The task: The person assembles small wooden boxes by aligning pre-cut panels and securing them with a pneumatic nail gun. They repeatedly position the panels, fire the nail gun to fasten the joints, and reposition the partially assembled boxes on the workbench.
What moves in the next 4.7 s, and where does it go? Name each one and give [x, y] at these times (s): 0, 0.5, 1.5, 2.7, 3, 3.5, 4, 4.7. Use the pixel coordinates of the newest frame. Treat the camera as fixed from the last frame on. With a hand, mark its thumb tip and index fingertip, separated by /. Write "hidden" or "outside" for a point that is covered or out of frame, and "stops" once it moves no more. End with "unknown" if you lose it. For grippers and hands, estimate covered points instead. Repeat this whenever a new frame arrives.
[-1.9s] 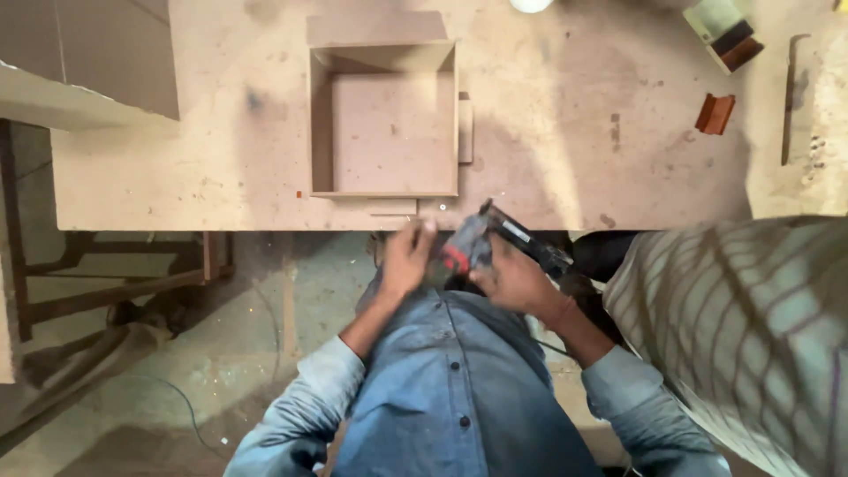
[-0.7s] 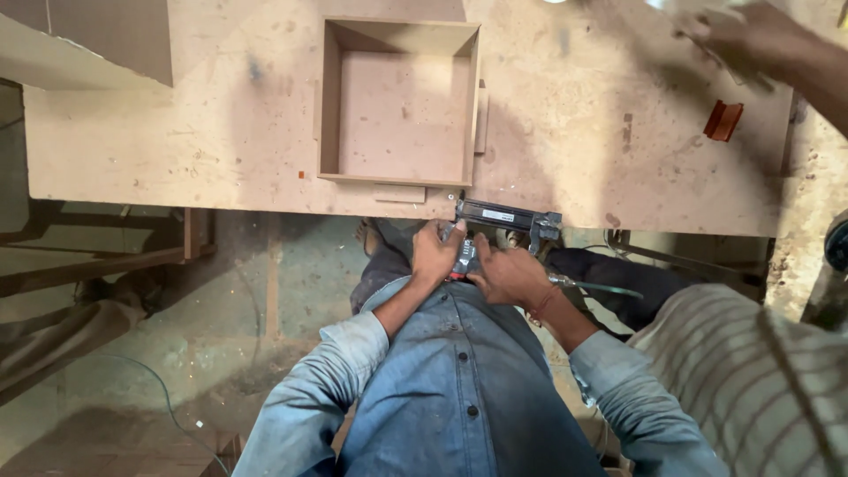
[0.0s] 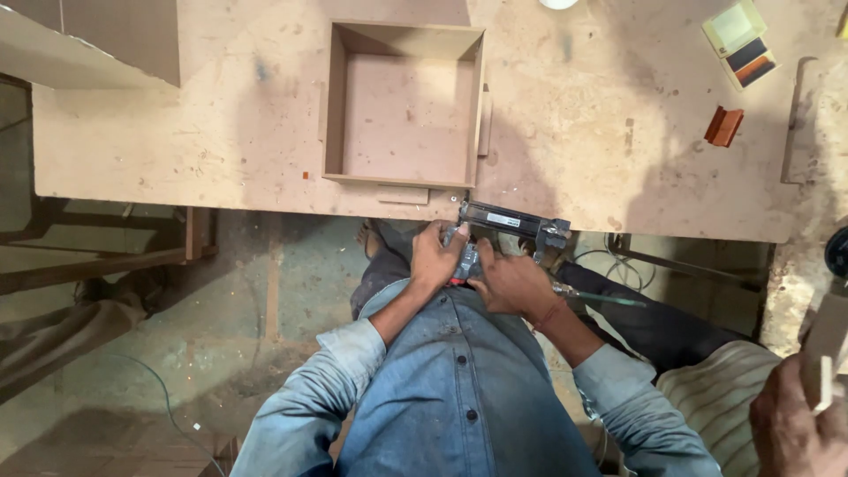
grey and red pneumatic nail gun: [500, 237] [505, 240] [497, 242] [534, 107] [511, 109] [499, 109] stops
left hand: [464, 227]/[456, 229] [470, 229]/[459, 227] [429, 226]/[440, 201] [459, 86]/[417, 55] [459, 75]/[436, 65] [449, 82]/[434, 73] [449, 81]/[433, 69] [452, 81]/[421, 51]
right hand: [471, 283]/[487, 239] [475, 285]/[494, 240] [502, 269]/[527, 225] [535, 108]/[534, 114] [511, 112]/[506, 116] [503, 120]/[498, 116] [502, 120]/[499, 114] [511, 122]/[509, 112]

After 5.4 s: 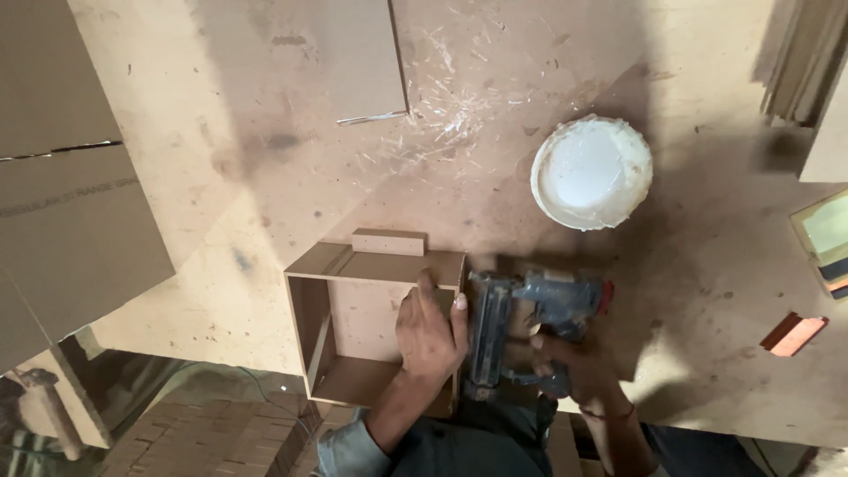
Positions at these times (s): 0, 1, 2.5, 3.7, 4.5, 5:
grey and red pneumatic nail gun: [530, 318] [529, 228] [513, 203] [512, 209] [524, 221] [518, 223]
left hand: [458, 301]/[425, 268] [463, 302]/[424, 260] [474, 297]/[437, 256] stops
right hand: [536, 340]/[538, 318] [542, 245]/[547, 247] [518, 211]/[527, 188] [524, 218]/[538, 205] [540, 232]/[522, 186] [534, 235]/[534, 206]

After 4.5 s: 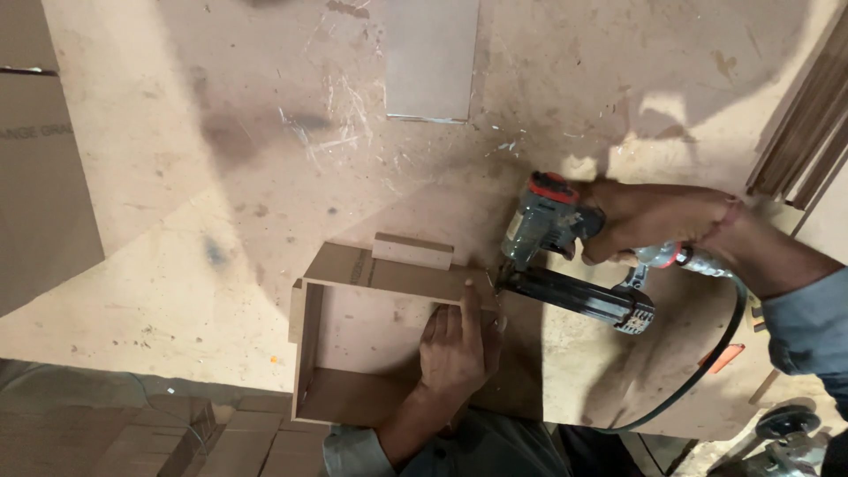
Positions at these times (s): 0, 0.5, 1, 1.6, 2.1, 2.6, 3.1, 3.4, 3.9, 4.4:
grey and red pneumatic nail gun: [562, 249] [559, 251] [576, 237] [605, 348] [589, 389] [439, 253] [418, 225] [411, 223] [424, 228] [440, 191]
left hand: [498, 320]/[464, 279] [492, 317]/[459, 277] [489, 320]/[456, 273] [348, 341]/[359, 316] [375, 331]/[377, 299] [359, 328]/[353, 301] [337, 319]/[335, 307] [338, 319]/[334, 306] [352, 323]/[346, 309] [355, 327]/[355, 305]
right hand: [586, 262]/[555, 215] [585, 265]/[569, 236] [591, 263]/[596, 245] [587, 383]/[615, 370] [587, 432]/[596, 400] [458, 277]/[459, 271] [431, 241]/[426, 205] [422, 241]/[420, 201] [431, 248]/[425, 196] [477, 242]/[500, 232]

